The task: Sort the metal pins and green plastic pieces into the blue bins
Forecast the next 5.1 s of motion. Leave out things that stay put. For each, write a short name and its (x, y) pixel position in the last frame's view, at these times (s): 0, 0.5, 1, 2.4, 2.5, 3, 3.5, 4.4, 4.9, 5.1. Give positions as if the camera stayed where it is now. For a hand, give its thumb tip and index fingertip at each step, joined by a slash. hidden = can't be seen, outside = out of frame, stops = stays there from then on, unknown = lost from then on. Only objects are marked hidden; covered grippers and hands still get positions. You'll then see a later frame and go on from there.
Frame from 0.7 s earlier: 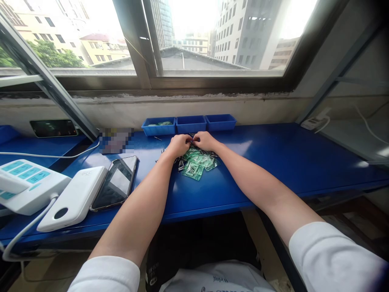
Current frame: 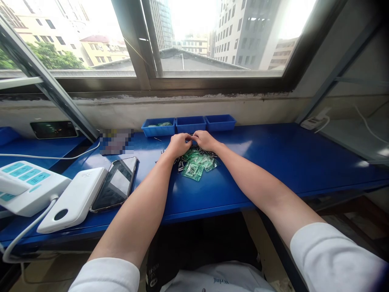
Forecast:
metal pin: (191, 137) (190, 136) (196, 127) hidden hidden hidden hidden hidden hidden hidden
left hand: (191, 142)/(193, 139) (188, 135)/(190, 139) (184, 135)/(187, 135) (188, 139)/(190, 139) (188, 140)/(190, 139) (189, 140)/(189, 139) (189, 141)/(190, 140) (193, 137)/(193, 141) (189, 135)/(190, 141) (189, 135)/(190, 140)
right hand: (192, 136)/(192, 141) (188, 133)/(190, 136) (196, 130)/(194, 126) (193, 133)/(196, 120) (195, 130)/(197, 124) (196, 139)/(200, 137) (191, 138)/(197, 143) (189, 127)/(195, 133) (192, 130)/(192, 134) (192, 131)/(191, 131)

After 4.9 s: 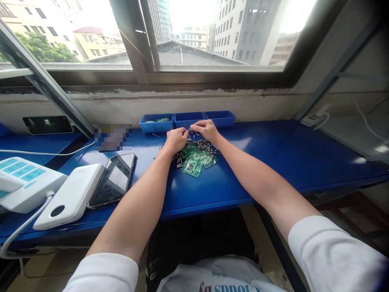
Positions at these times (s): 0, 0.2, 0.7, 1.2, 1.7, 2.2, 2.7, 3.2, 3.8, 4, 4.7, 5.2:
metal pin: (190, 130) (189, 129) (193, 119) hidden hidden hidden hidden hidden hidden hidden hidden hidden
metal pin: hidden hidden hidden hidden hidden hidden (191, 131) (193, 131) (189, 130) (203, 116) hidden hidden
left hand: (188, 131)/(189, 137) (188, 131)/(189, 137) (187, 131)/(184, 128) (187, 133)/(185, 132) (188, 136)/(186, 136) (188, 137)/(187, 136) (191, 137)/(190, 136) (193, 135)/(193, 138) (188, 132)/(187, 134) (186, 130)/(184, 129) (188, 135)/(187, 134) (189, 137)/(188, 135)
right hand: (191, 126)/(191, 130) (191, 127)/(189, 127) (193, 125)/(193, 117) (190, 134)/(194, 120) (193, 138)/(198, 135) (192, 136)/(195, 138) (190, 127)/(191, 130) (190, 124)/(192, 127) (191, 127)/(190, 126) (204, 122)/(204, 113) (208, 125)/(210, 121) (192, 137)/(197, 140)

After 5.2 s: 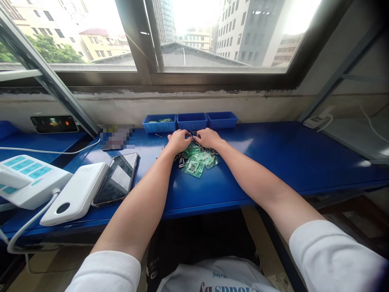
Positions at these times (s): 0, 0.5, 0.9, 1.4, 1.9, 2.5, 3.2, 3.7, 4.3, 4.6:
metal pin: hidden (192, 136) (195, 130) (193, 130) (209, 117) hidden hidden hidden hidden hidden
left hand: (191, 138)/(190, 136) (192, 139)/(190, 138) (197, 136)/(197, 135) (191, 128)/(190, 138) (191, 131)/(189, 133) (190, 135)/(189, 135) (190, 136)/(190, 136) (190, 137)/(190, 136) (191, 131)/(192, 131) (191, 130)/(192, 132)
right hand: (194, 138)/(199, 140) (188, 131)/(194, 133) (188, 126)/(192, 128) (193, 124)/(195, 125) (208, 122)/(210, 116) (206, 126)/(208, 122) (193, 133)/(198, 139) (193, 138)/(194, 140) (193, 123)/(197, 128) (193, 120)/(198, 128)

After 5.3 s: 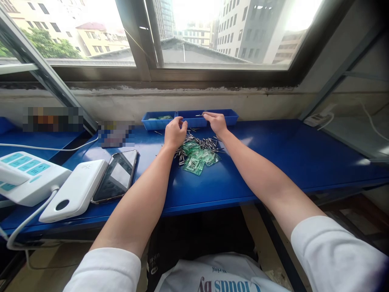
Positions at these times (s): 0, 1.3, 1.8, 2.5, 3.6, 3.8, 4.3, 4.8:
left hand: (186, 122)/(184, 119) (192, 135)/(190, 133) (192, 137)/(191, 135) (198, 133)/(199, 135) (191, 132)/(192, 137) (191, 131)/(191, 133) (190, 131)/(188, 129) (192, 134)/(189, 132)
right hand: (204, 116)/(202, 114) (198, 134)/(203, 136) (190, 132)/(200, 138) (197, 112)/(199, 129) (191, 124)/(193, 130) (193, 123)/(192, 125) (212, 126)/(219, 114) (209, 121)/(213, 116)

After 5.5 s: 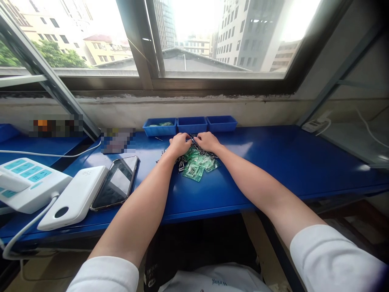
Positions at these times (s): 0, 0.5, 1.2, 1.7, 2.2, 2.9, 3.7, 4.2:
right hand: (194, 137)/(197, 142) (198, 147)/(200, 145) (197, 145)/(194, 142) (196, 134)/(193, 133) (194, 132)/(192, 129) (206, 135)/(208, 120) (209, 132)/(208, 122) (214, 130)/(221, 117)

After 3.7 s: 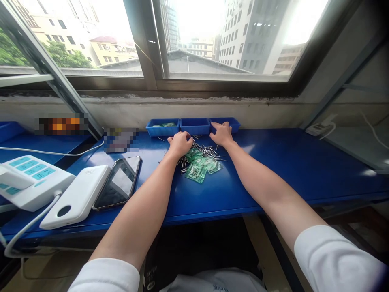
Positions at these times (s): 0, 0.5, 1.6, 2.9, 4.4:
pile of green plastic pieces and metal pins: (200, 161) (200, 161) (200, 161) (194, 160) (196, 147)
left hand: (192, 138)/(190, 139) (191, 139)/(191, 140) (193, 141)/(190, 138) (179, 148)/(168, 144) (186, 140)/(185, 146)
right hand: (211, 133)/(211, 123) (217, 131)/(224, 118) (201, 144)/(208, 145) (205, 187)/(206, 146) (201, 141)/(204, 135)

